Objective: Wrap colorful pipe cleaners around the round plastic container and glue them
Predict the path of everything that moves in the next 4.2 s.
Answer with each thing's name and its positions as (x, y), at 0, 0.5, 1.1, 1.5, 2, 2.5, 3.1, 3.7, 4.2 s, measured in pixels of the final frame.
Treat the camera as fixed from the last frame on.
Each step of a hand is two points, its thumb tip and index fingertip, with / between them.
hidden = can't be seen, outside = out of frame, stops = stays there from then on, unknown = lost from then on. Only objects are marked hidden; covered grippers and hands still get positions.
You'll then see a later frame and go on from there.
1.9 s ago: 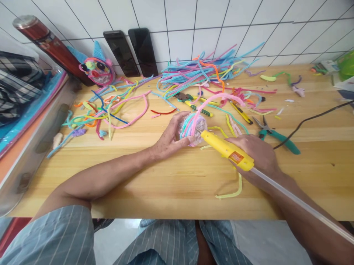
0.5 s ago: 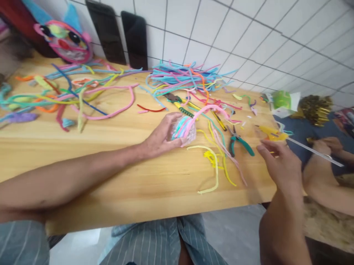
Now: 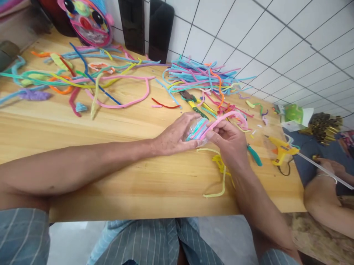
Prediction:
long pink pipe cleaner: (226, 116) (225, 123) (225, 124) (226, 125) (219, 117) stops
left hand: (201, 145)/(203, 119) (202, 145)/(203, 119) (201, 145)/(203, 120) (203, 144)/(202, 120) (199, 137)/(200, 120) (197, 136)/(198, 120) (198, 135)/(197, 120) (199, 134)/(195, 119) (199, 131)/(194, 118)
right hand: (201, 132)/(208, 131) (203, 132)/(210, 131) (203, 131)/(210, 132) (199, 135)/(207, 134) (198, 139)/(208, 127) (190, 144)/(203, 126) (191, 145)/(202, 126) (190, 146)/(202, 125) (188, 147)/(200, 124)

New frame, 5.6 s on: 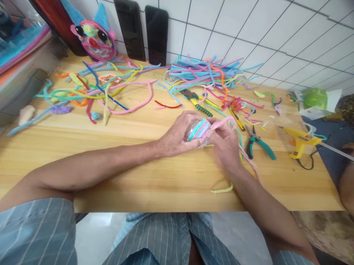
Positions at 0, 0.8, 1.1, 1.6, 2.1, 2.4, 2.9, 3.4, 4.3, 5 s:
long pink pipe cleaner: (225, 121) (225, 119) (225, 119) (227, 120) (228, 124) (227, 127) (229, 128) (231, 128) (231, 128) (228, 129)
left hand: (204, 144)/(204, 122) (202, 148)/(207, 121) (202, 148)/(206, 120) (204, 146)/(206, 123) (203, 143)/(207, 122) (205, 143)/(207, 122) (204, 141)/(205, 124) (203, 143)/(206, 126) (203, 142)/(206, 126) (204, 137)/(204, 124)

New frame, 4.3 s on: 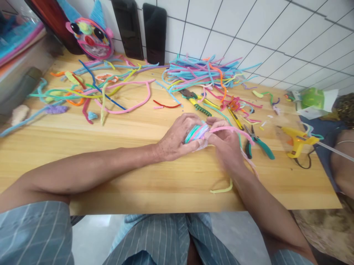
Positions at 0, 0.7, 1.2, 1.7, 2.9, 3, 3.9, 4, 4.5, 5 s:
yellow hot glue gun: (300, 139) (300, 139) (300, 139) (300, 139) (349, 148) (326, 165) (235, 149) (234, 149) (231, 153) (229, 153)
long pink pipe cleaner: (230, 128) (227, 129) (226, 127) (233, 125) (226, 127) (223, 125) (223, 118) (225, 115) (224, 112) (225, 111)
left hand: (202, 142)/(205, 126) (203, 137)/(203, 124) (203, 134)/(205, 120) (195, 135)/(199, 117) (199, 140)/(202, 120) (200, 139)/(203, 119) (202, 140)/(204, 117) (203, 140)/(204, 117) (201, 141)/(205, 115) (200, 141)/(205, 116)
right hand: (201, 133)/(210, 134) (200, 131)/(207, 131) (201, 128)/(206, 128) (209, 126)/(205, 124) (282, 144)/(279, 146) (276, 153)/(272, 151) (221, 151)/(222, 149) (222, 151)/(221, 148) (223, 151)/(218, 147) (223, 150)/(215, 146)

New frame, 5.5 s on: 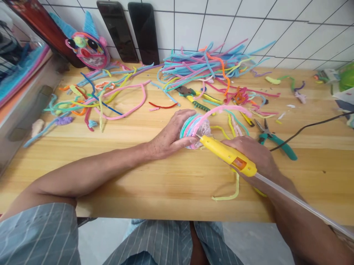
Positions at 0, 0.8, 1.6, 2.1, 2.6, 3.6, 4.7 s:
yellow hot glue gun: (229, 155) (233, 153) (235, 154) (236, 151) (233, 155) stops
right hand: (222, 153)/(215, 148) (225, 151)/(220, 148) (224, 152)/(224, 152) (224, 151)/(226, 150) (222, 154)/(225, 155) (224, 154)/(229, 156) (224, 154)/(229, 157)

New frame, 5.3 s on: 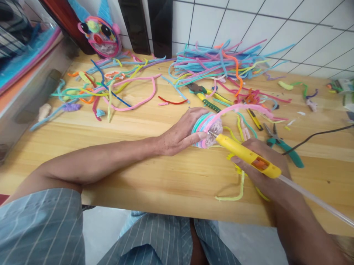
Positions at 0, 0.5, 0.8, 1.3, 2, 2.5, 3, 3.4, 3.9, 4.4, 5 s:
yellow hot glue gun: (249, 156) (250, 157) (249, 156) (252, 156) (268, 152) hidden outside (351, 144) stops
long pink pipe cleaner: (239, 106) (239, 107) (239, 106) (239, 106) (238, 105) (240, 108) (240, 108) (243, 107) (238, 110) (240, 119) (243, 128)
left hand: (203, 139)/(214, 113) (202, 139)/(214, 113) (203, 140)/(214, 113) (203, 138)/(214, 112) (202, 137)/(213, 113) (203, 136)/(210, 114) (201, 136)/(209, 113) (203, 137)/(209, 113) (206, 142)/(214, 116) (209, 144)/(215, 118) (210, 147)/(216, 117)
right hand: (234, 155)/(239, 158) (233, 155)/(239, 159) (233, 155)/(239, 158) (235, 154)/(239, 158) (240, 154)/(241, 151) outside (333, 135)/(335, 136) (320, 152)/(344, 166) (217, 130)/(217, 126) (211, 128)/(220, 129) (217, 132)/(218, 132)

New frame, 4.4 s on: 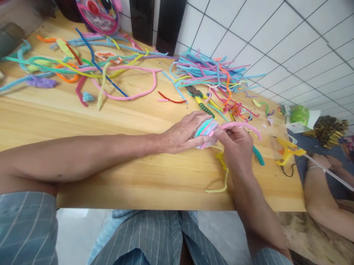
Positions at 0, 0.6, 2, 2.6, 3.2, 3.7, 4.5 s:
long pink pipe cleaner: (236, 124) (236, 132) (240, 130) (235, 127) (231, 119) (230, 118) (231, 132)
left hand: (207, 143)/(213, 121) (207, 146)/(214, 121) (210, 145)/(216, 127) (211, 133)/(211, 122) (211, 129)/(207, 118) (212, 127)/(207, 116) (208, 137)/(210, 123)
right hand: (211, 129)/(217, 131) (215, 133)/(215, 134) (214, 130)/(218, 135) (212, 131)/(216, 126) (198, 141)/(211, 123) (197, 143)/(208, 121) (212, 136)/(212, 130)

